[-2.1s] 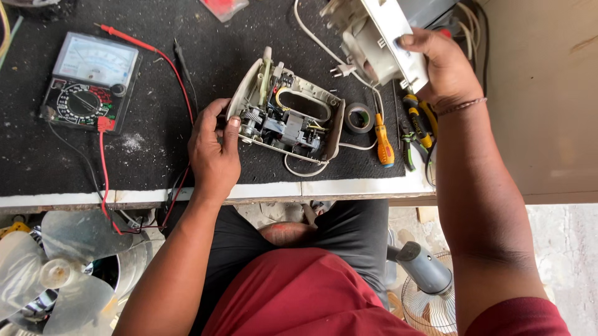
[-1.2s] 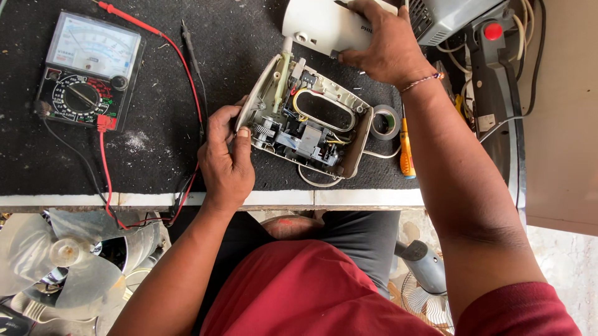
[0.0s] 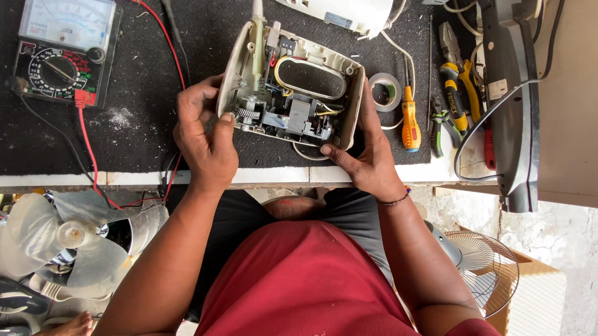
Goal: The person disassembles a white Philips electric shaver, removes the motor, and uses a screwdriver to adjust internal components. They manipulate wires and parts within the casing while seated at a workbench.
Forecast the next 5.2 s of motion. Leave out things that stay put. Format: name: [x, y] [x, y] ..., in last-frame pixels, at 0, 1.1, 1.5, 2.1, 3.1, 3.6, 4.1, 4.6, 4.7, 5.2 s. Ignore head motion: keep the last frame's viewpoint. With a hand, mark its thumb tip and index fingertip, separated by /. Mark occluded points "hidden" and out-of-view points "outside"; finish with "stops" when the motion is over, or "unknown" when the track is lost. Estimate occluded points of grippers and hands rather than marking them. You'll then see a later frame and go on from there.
open appliance body casing: [292, 89] [292, 95] [290, 96] [290, 86] [283, 88] [282, 93] [282, 98] stops
pale yellow plastic ejector piece: [256, 47] [248, 57] [246, 59] [246, 54] [238, 58] [237, 59] [239, 67] [244, 62] [244, 58] outside
electric motor with gears: [297, 116] [299, 128] [297, 127] [297, 113] [282, 117] [290, 125] stops
left hand: [227, 113]/[215, 95] [234, 117]/[217, 109] [231, 119]/[215, 109] [229, 102]/[216, 92] [218, 104]/[220, 95] [216, 118]/[218, 99] [213, 118]/[218, 101] [217, 115]/[219, 97] stops
right hand: [323, 148]/[366, 79] [328, 149]/[366, 85] [325, 152]/[364, 88] [332, 135]/[356, 81] [278, 132]/[275, 103] [305, 74]/[313, 38] [234, 28]/[230, 1] [245, 24]/[241, 2] [245, 20]/outside outside

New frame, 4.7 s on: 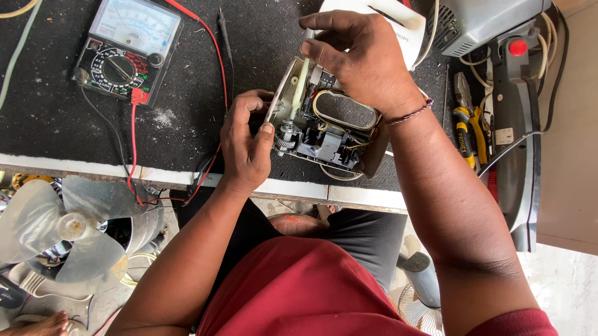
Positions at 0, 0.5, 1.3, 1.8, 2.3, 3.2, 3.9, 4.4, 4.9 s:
pale yellow plastic ejector piece: [302, 79] [365, 20] [307, 41] [302, 53] stops
electric motor with gears: [328, 147] [329, 146] [329, 146] [330, 147] [328, 146] [327, 141] [329, 136] stops
left hand: [268, 123]/[269, 109] [269, 122]/[269, 107] [268, 126]/[267, 114] [267, 126]/[266, 113] [268, 123]/[266, 111] [267, 121]/[267, 106] [269, 118]/[269, 107] [270, 115]/[270, 106] [290, 138]/[294, 107]
right hand: [303, 48]/[302, 28] outside [327, 43]/[343, 31] [330, 70]/[330, 56] [387, 72]/[386, 63] [329, 162]/[344, 122] [336, 158]/[345, 119] [337, 155]/[345, 118] [338, 153]/[346, 116]

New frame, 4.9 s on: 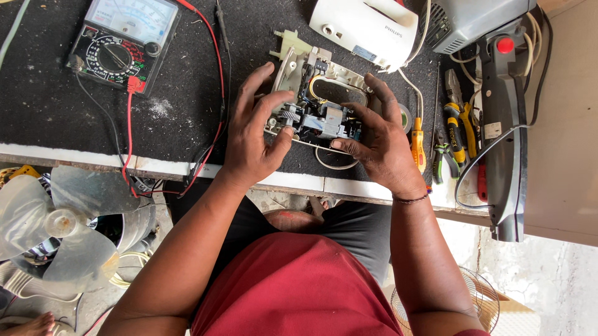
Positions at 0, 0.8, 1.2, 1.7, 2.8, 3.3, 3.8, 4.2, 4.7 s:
open appliance body casing: [323, 100] [323, 99] [323, 99] [321, 100] [336, 99] [343, 99] [329, 117] stops
electric motor with gears: [329, 122] [331, 121] [331, 121] [332, 116] [333, 118] [338, 117] [339, 103] [339, 102] [340, 93]
left hand: [288, 126]/[292, 97] [288, 123]/[290, 115] [282, 122]/[285, 104] [276, 119]/[284, 93] [306, 134]/[335, 94] [307, 131]/[324, 97] [314, 126]/[322, 87] [313, 123]/[323, 88] [312, 117]/[319, 86]
right hand: [335, 143]/[342, 108] [335, 144]/[344, 107] [335, 142]/[342, 108] [339, 138]/[343, 104] [345, 119]/[341, 100] [337, 153]/[364, 83] [341, 157]/[377, 93] [341, 156]/[375, 91] [340, 157]/[378, 88]

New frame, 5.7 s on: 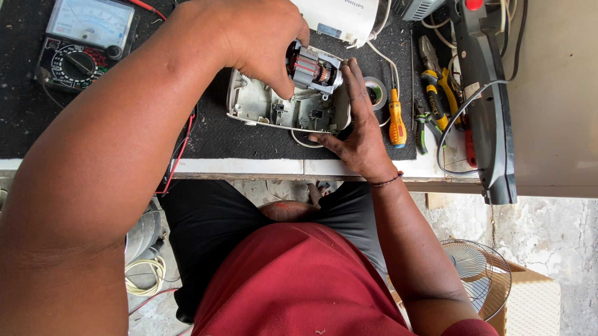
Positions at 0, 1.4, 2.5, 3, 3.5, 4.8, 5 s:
open appliance body casing: [290, 98] [300, 77] [299, 75] [295, 72] [292, 77] [291, 90] [291, 90]
electric motor with gears: [308, 69] [308, 97] [299, 99] [298, 98] [294, 111] [295, 120] [296, 122]
left hand: [285, 94]/[287, 60] [277, 99]/[303, 78] [283, 111]/[274, 85] [273, 112]/[257, 70] [272, 124]/[251, 78] [266, 130]/[247, 83] [268, 131]/[246, 84]
right hand: [309, 136]/[346, 66] [311, 125]/[330, 77] [311, 122]/[331, 92] [309, 121]/[329, 92] [309, 137]/[324, 105] [284, 39]/[287, 37] [285, 39]/[288, 37]

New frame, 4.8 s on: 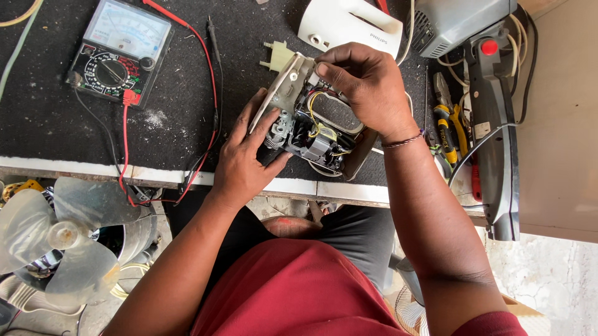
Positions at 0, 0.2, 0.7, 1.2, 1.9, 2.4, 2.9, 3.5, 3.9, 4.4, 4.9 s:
left hand: [288, 151]/[277, 107] [289, 152]/[276, 107] [295, 155]/[280, 109] [297, 157]/[289, 122] [291, 152]/[286, 124] [296, 154]/[279, 112] [295, 154]/[286, 123] [298, 152]/[287, 118] [295, 153]/[286, 119] [296, 154]/[283, 118] [299, 90]/[303, 57]
right hand: [318, 70]/[321, 68] [319, 70]/[322, 68] [322, 73]/[321, 66] [332, 76]/[334, 67] [327, 90]/[327, 65] [305, 98]/[297, 72] [314, 107]/[300, 92] [310, 101]/[300, 104] [312, 99]/[300, 95] [338, 105]/[340, 82] [343, 104]/[338, 88]

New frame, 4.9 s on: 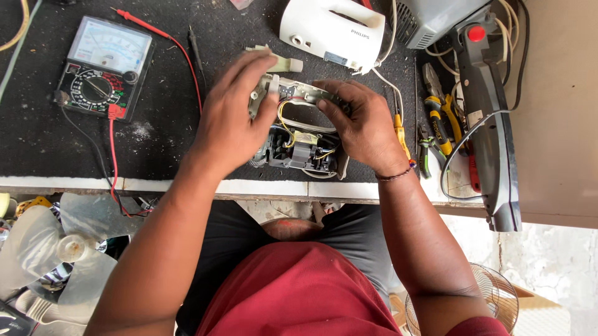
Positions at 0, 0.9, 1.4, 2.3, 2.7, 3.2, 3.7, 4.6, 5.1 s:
left hand: [271, 92]/[272, 57] [271, 78]/[276, 79] [280, 89]/[279, 79] [274, 82]/[283, 63] [271, 92]/[286, 69] [279, 92]/[290, 67] [270, 90]/[271, 90] [285, 94]/[275, 99] [284, 87]/[279, 92]
right hand: [319, 102]/[313, 86] [322, 100]/[315, 82] [324, 95]/[316, 80] [326, 100]/[317, 80] [310, 98]/[304, 72] [308, 93]/[302, 74] [307, 100]/[304, 77] [302, 94]/[303, 81] [303, 94]/[306, 82]

